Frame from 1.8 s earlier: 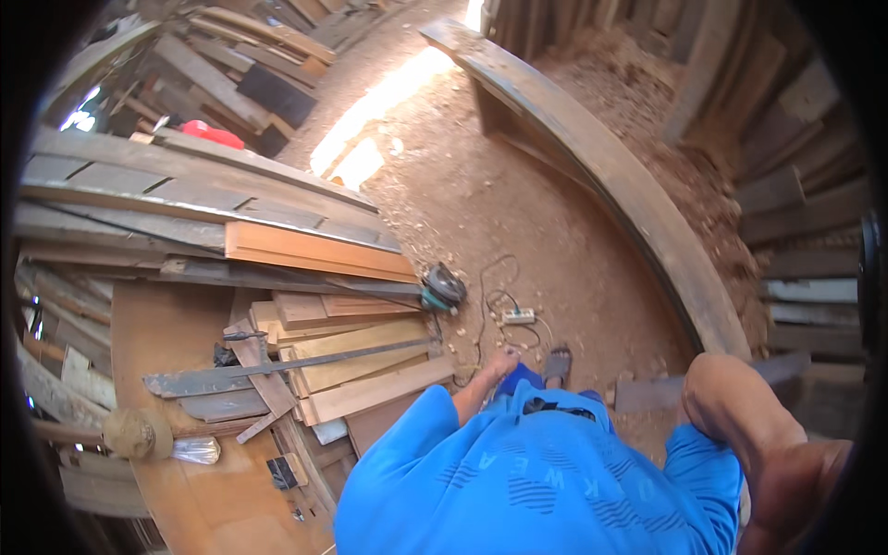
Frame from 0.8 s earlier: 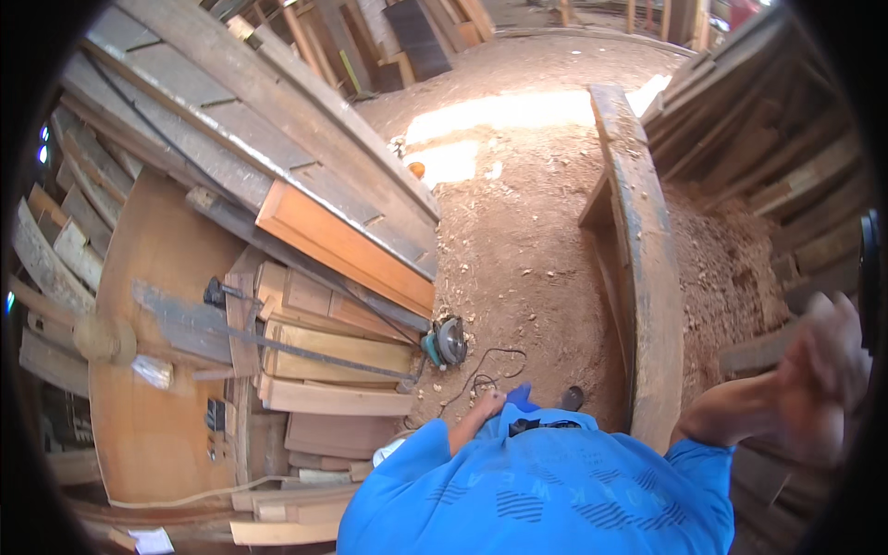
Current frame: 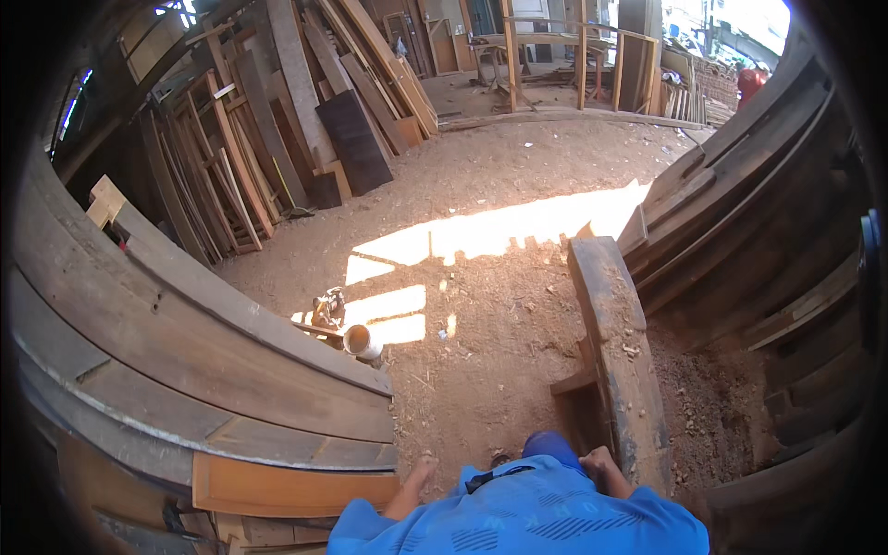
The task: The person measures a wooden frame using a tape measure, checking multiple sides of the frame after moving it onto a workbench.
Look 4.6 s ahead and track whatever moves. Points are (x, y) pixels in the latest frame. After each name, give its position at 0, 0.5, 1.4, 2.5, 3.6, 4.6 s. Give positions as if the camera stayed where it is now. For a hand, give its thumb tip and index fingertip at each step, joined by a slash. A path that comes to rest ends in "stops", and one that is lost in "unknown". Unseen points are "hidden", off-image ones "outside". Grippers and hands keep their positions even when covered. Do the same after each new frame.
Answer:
left hand: (438, 461)/(437, 467) (427, 366)/(430, 372) (315, 238)/(318, 242) (286, 272)/(288, 276) (220, 283)/(224, 288) (198, 297)/(201, 299)
right hand: (578, 459)/(583, 464) (546, 307)/(552, 309) (414, 199)/(419, 200) (320, 203)/(323, 203) (234, 238)/(235, 236) (177, 277)/(179, 277)

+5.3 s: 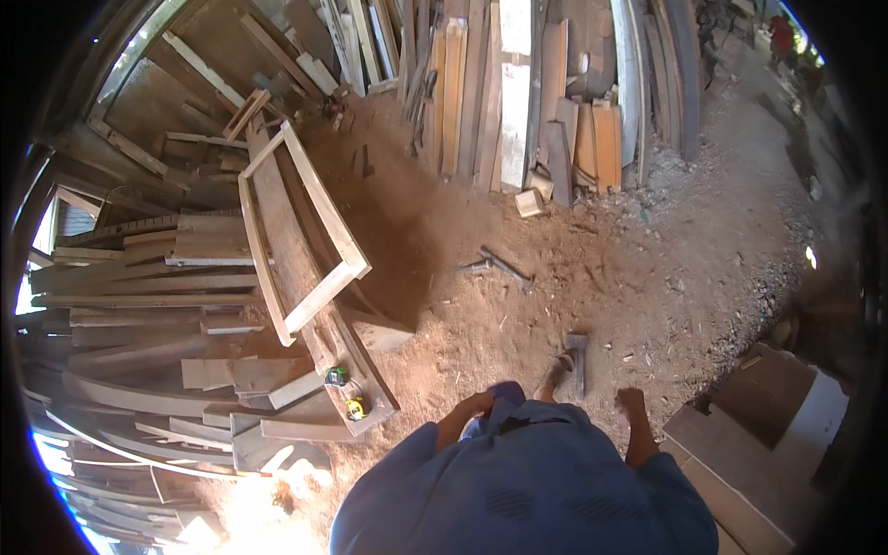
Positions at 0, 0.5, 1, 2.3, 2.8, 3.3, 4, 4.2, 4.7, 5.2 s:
dark block-headed mallet: (579, 361) (579, 361) (579, 361) (584, 351) (577, 346) (558, 273) (534, 213) (504, 169) (395, 125) (357, 119)
wide steel chisel: (473, 266) (473, 266) (473, 266) (454, 279) (469, 279) (427, 223) (388, 189) (374, 169) (348, 147) (329, 130)
left hand: (502, 394)/(489, 394) (501, 345)/(497, 350) (460, 294)/(455, 298) (458, 283)/(455, 283) (475, 291)/(472, 293) (436, 238)/(431, 233) (396, 199)/(392, 203) (386, 171)/(386, 176) (356, 148)/(357, 150) (334, 125)/(344, 128)
right hand: (614, 394)/(615, 399) (597, 338)/(599, 341) (592, 370)/(593, 375) (585, 359)/(591, 360) (569, 350)/(578, 358) (549, 280)/(552, 286) (531, 223)/(537, 226) (495, 177)/(500, 180) (379, 126)/(383, 129) (341, 123)/(343, 128)

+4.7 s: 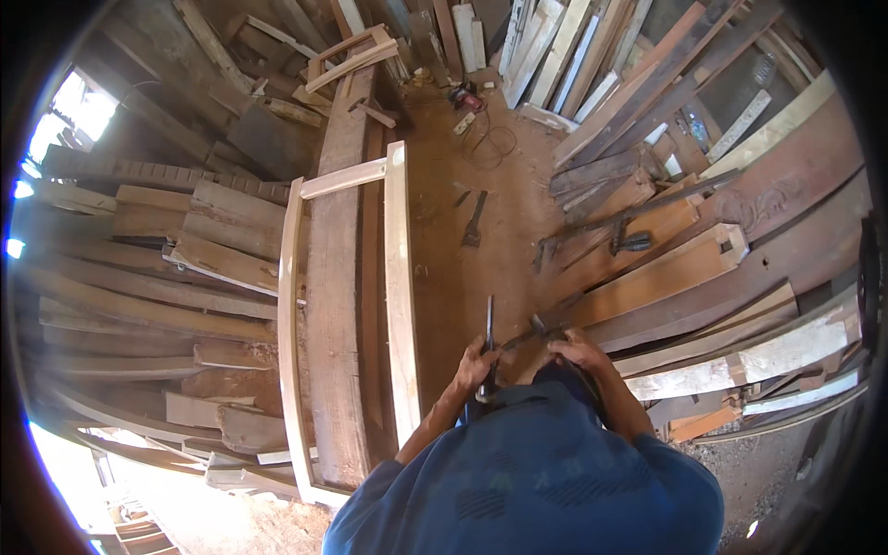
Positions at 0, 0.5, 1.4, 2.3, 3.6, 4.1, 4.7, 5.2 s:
dark block-headed mallet: (572, 361) (521, 259) (480, 178) (463, 115) (361, 139) stops
wide steel chisel: (488, 344) (471, 250) (442, 184) (444, 124) (333, 167) (341, 159) stops
left hand: (498, 347)/(497, 345) (484, 242)/(494, 250) (461, 179)/(467, 178) (455, 121)/(459, 125) (367, 163)/(345, 168) (433, 177)/(434, 181) (558, 233)/(568, 227) (546, 318)/(547, 316)
right hand: (553, 347)/(552, 345) (495, 246)/(492, 249) (452, 132)/(457, 131) (484, 114)/(477, 118) (426, 128)/(426, 129) (492, 154)/(497, 156) (459, 153)/(464, 151) (436, 252)/(434, 258)

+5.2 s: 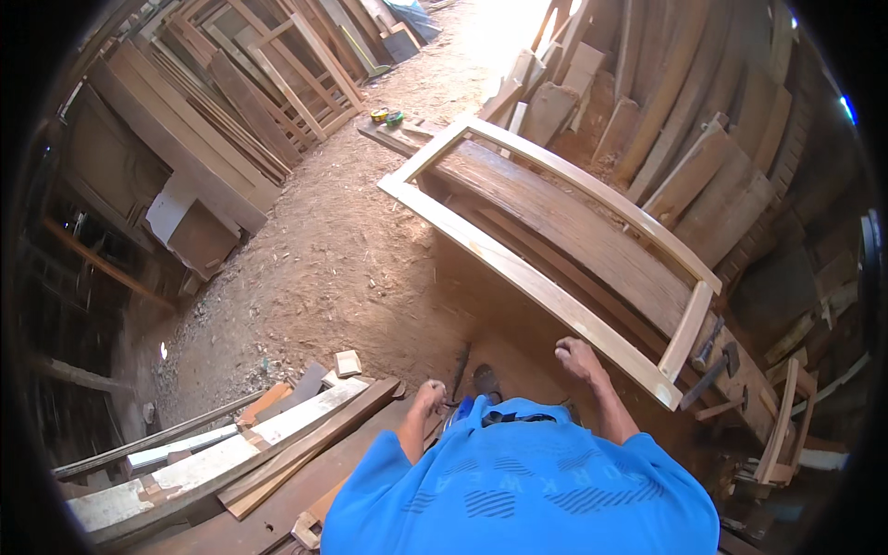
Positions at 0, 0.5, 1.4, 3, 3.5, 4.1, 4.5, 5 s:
long pale rectangular wooden frame: (558, 250) (558, 250) (558, 250) (558, 250) (558, 250) (569, 282) (563, 288) (581, 270)
yellow tape measure: (379, 115) (379, 115) (379, 115) (478, 194) (580, 386) (557, 378) (560, 373) (576, 386)
left hand: (442, 391)/(443, 393) (426, 357)/(428, 359) (388, 153)/(377, 149) (477, 186)/(486, 202) (570, 258)/(567, 263) (592, 195)/(588, 182) (588, 193)/(574, 187) (592, 163)/(565, 163)
right hand: (558, 352)/(557, 348) (571, 292)/(573, 290) (505, 221)/(526, 206) (460, 198)/(494, 188) (586, 378)/(583, 379) (571, 368)/(565, 370) (578, 370)/(565, 364) (596, 380)/(579, 372)

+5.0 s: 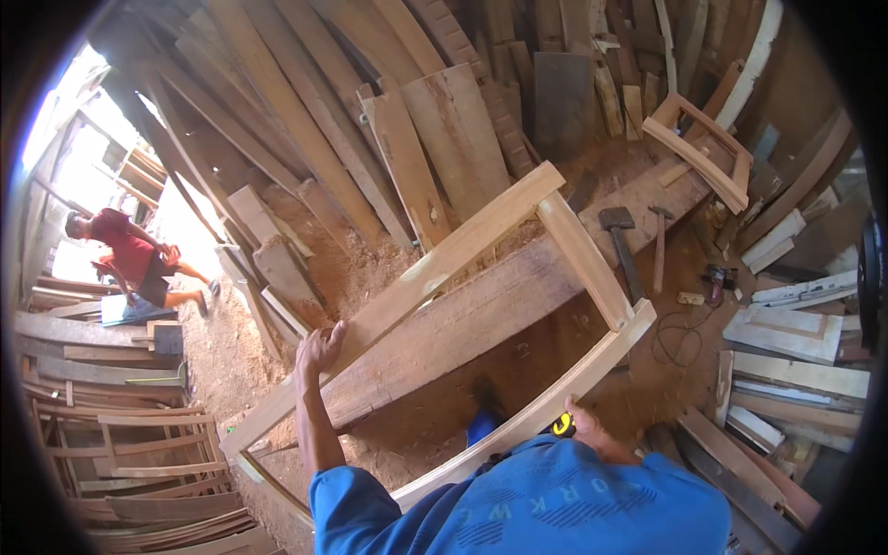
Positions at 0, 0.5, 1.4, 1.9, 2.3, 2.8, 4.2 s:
long pale rectangular wooden frame: (451, 347) (423, 367) (302, 390) (255, 473) (256, 512) (257, 484) (214, 524)
yellow tape measure: (563, 425) (573, 423) (396, 400) (271, 485) outside (198, 475) (182, 535)
left hand: (345, 325)/(335, 346) (280, 436)/(272, 428) outside outside outside outside outside
right hand: (568, 400)/(551, 410) (577, 382)/(556, 388) (387, 346)/(383, 338) (267, 433)/(266, 420) (260, 525)/(250, 523) (191, 450)/(204, 454) (192, 516)/(198, 518)

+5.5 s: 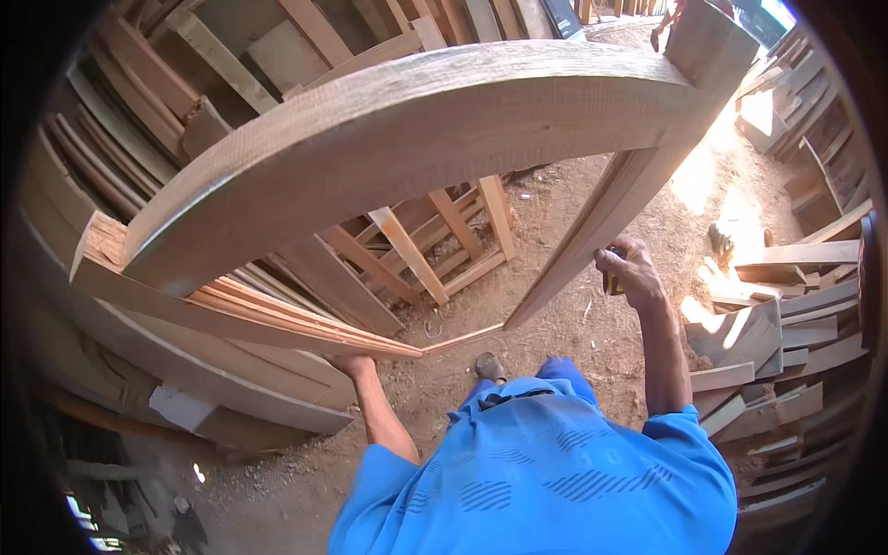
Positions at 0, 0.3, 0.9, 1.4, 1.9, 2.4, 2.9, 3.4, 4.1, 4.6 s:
long pale rectangular wooden frame: (451, 236) (448, 216) (440, 175) (408, 194) (406, 178) (412, 168) (412, 168) (412, 168) hidden hidden
yellow tape measure: (610, 280) (589, 213) (550, 142) (507, 156) (503, 159) (563, 274) (552, 352) (513, 416) (491, 500) outside
thin dark metal hand tool: hidden hidden hidden hidden (489, 115) (553, 234) (559, 310) (534, 391) (516, 532) outside
left hand: (324, 337)/(323, 326) (334, 291)/(336, 282) (355, 240)/(361, 232) (341, 261)/(346, 255) (345, 233)/(352, 232) (440, 281)/(441, 289) (475, 218)/(473, 225) (474, 310)/(471, 311) (540, 454)/(538, 452) (624, 524)/(649, 516)
right hand: (595, 255)/(595, 259) (571, 192)/(572, 196) (536, 131)/(535, 135) (493, 145)/(490, 146) (492, 143)/(491, 146) (550, 258)/(554, 267) (548, 330)/(548, 337) (520, 396)/(517, 404) (519, 502)/(515, 500) outside

